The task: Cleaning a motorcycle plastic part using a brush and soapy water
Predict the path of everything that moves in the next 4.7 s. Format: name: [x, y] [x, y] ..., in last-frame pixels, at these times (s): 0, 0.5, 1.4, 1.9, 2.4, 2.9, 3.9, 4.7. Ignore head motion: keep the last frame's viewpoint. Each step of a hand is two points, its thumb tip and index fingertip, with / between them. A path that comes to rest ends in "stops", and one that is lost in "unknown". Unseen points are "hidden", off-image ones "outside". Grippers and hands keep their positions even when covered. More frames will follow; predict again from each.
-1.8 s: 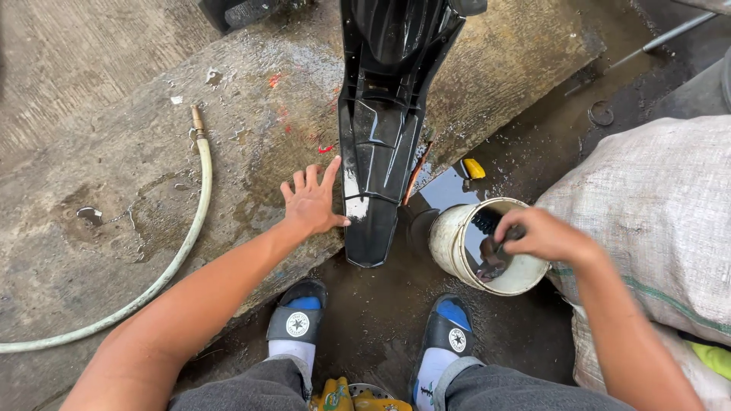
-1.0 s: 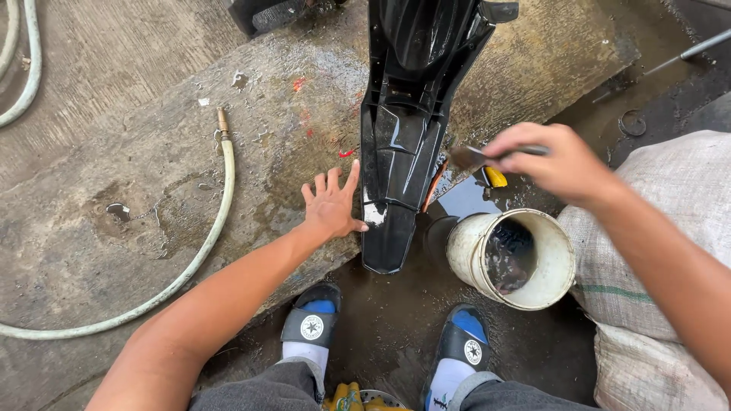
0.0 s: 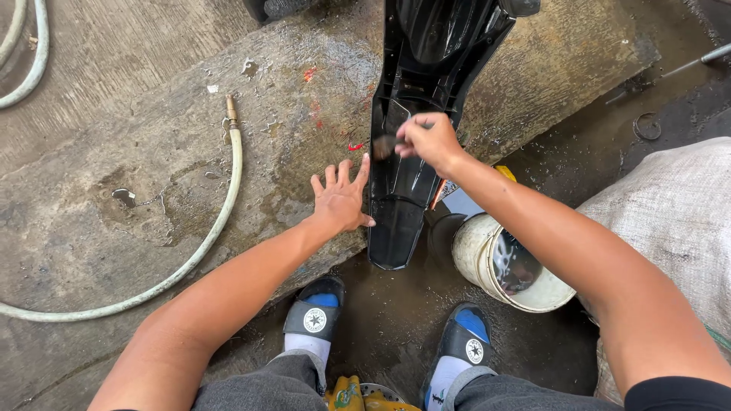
small dark-handled paintbrush: [397, 139] [400, 168] [404, 156] [404, 163] [407, 158] [410, 160] [411, 159] [419, 142]
left hand: [372, 224]/[363, 158] [371, 224]/[362, 158] [374, 223]/[365, 155] [372, 224]/[377, 165] stops
right hand: [408, 134]/[398, 134] [412, 163]/[403, 163] [415, 157]/[404, 159] [409, 184]/[405, 179] [399, 180]/[403, 178] [409, 180]/[405, 182] [395, 180]/[399, 179] [413, 159]/[413, 161]

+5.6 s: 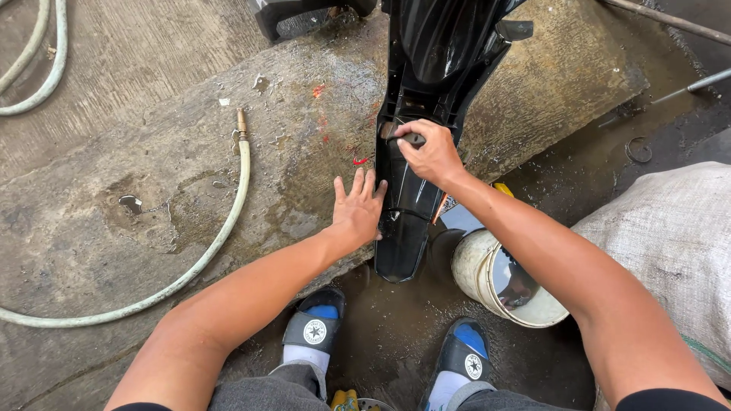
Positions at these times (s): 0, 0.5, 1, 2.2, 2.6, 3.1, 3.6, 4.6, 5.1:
small dark-handled paintbrush: [403, 136] [406, 143] [430, 163] [512, 272] [547, 216] [466, 156] [461, 163] [468, 156] [487, 125]
right hand: [400, 144]/[397, 137] [407, 149]/[404, 143] [428, 169]/[428, 166] [511, 280]/[504, 275] [552, 229]/[541, 221] [467, 165]/[460, 160] [463, 169]/[455, 166] [469, 160]/[465, 155] [485, 131]/[483, 124]

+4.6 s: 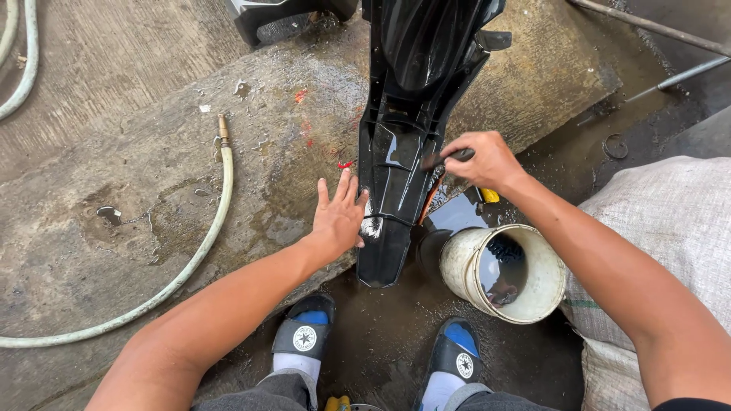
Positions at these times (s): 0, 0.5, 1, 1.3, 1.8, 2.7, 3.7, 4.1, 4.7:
small dark-handled paintbrush: [447, 158] [463, 126] [449, 150] [444, 146] [527, 222] [408, 148] [392, 145] [404, 140] [390, 140]
right hand: [447, 162]/[444, 157] [462, 133]/[459, 126] [446, 152]/[443, 149] [441, 153]/[436, 146] [526, 217]/[527, 224] [414, 152]/[412, 145] [389, 164]/[388, 148] [395, 157]/[400, 142] [391, 162]/[385, 139]

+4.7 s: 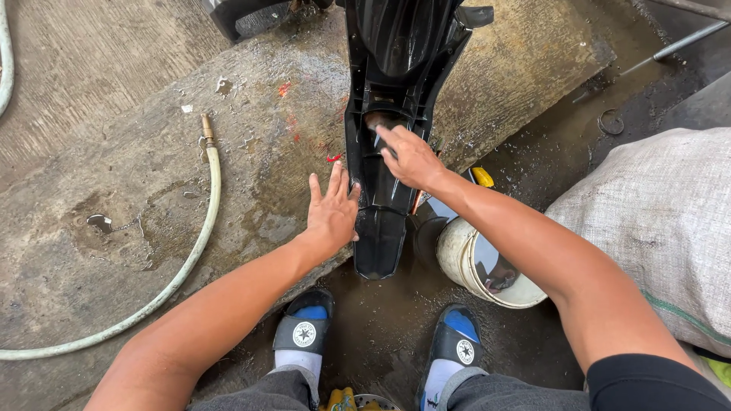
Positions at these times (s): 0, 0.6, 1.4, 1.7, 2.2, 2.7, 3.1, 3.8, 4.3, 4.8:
small dark-handled paintbrush: [382, 129] [391, 128] [397, 163] [399, 146] [393, 147] [398, 134] [385, 127] [402, 129] [383, 129] [403, 130]
right hand: [384, 151]/[377, 128] [396, 138]/[386, 126] [394, 185]/[401, 175] [393, 169]/[400, 156] [388, 171]/[392, 156] [387, 155]/[395, 135] [385, 153]/[386, 129] [398, 157]/[400, 130] [386, 155]/[383, 128] [393, 149]/[400, 134]

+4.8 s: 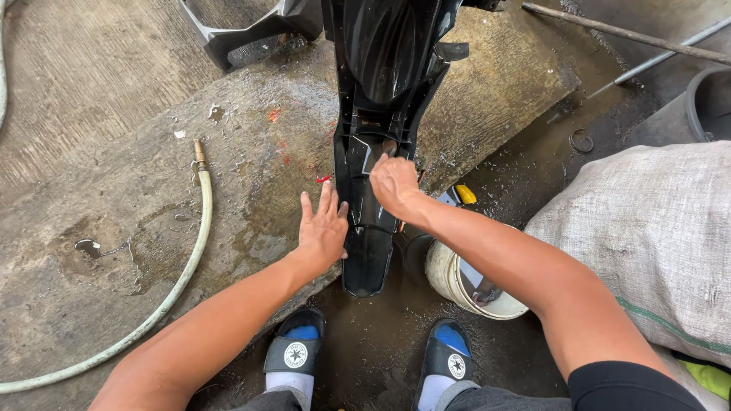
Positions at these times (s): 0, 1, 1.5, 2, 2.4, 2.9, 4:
small dark-handled paintbrush: [388, 154] [397, 150] [398, 127] [389, 129] [390, 119] hidden [515, 252]
long black plastic motorcycle fender: [375, 127] [377, 129] [376, 129] [375, 127] [376, 127] [376, 127] [397, 127]
left hand: [342, 257]/[341, 205] [344, 258]/[343, 207] [344, 258]/[343, 206] [344, 257]/[343, 206] [343, 253]/[341, 206] [342, 254]/[342, 204] [334, 190]/[330, 188]
right hand: [380, 171]/[386, 158] [391, 157]/[391, 158] [398, 123]/[396, 126] [391, 132]/[387, 129] [394, 123]/[391, 118] [395, 133]/[402, 133] [525, 246]/[518, 251]

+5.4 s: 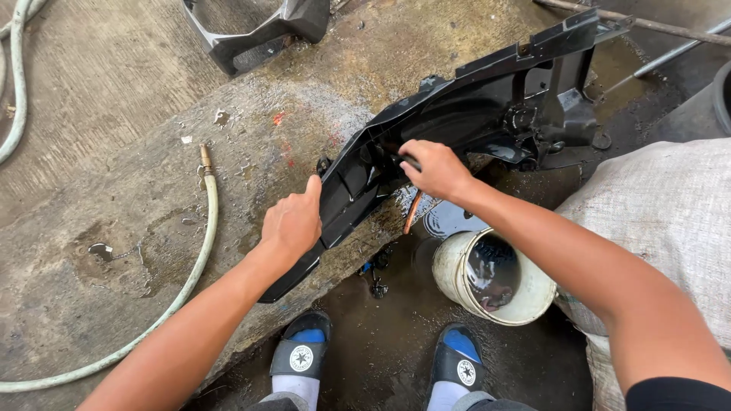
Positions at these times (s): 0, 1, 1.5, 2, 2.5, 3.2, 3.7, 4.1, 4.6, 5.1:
small dark-handled paintbrush: [408, 160] [399, 156] [414, 165] hidden hidden [435, 188] [438, 195] [443, 195] [443, 203] [442, 209]
long black plastic motorcycle fender: [397, 139] [400, 136] [400, 160] stops
left hand: [313, 219]/[309, 183] [315, 219]/[314, 181] [297, 141]/[277, 125] unknown
right hand: [405, 167]/[403, 155] [393, 156]/[388, 155] [413, 164]/[407, 168] [399, 150]/[394, 151] [413, 201]/[414, 186] [433, 195]/[428, 188] [439, 199]/[433, 192] [452, 199]/[443, 194] [448, 205]/[440, 200] [442, 215]/[438, 207]

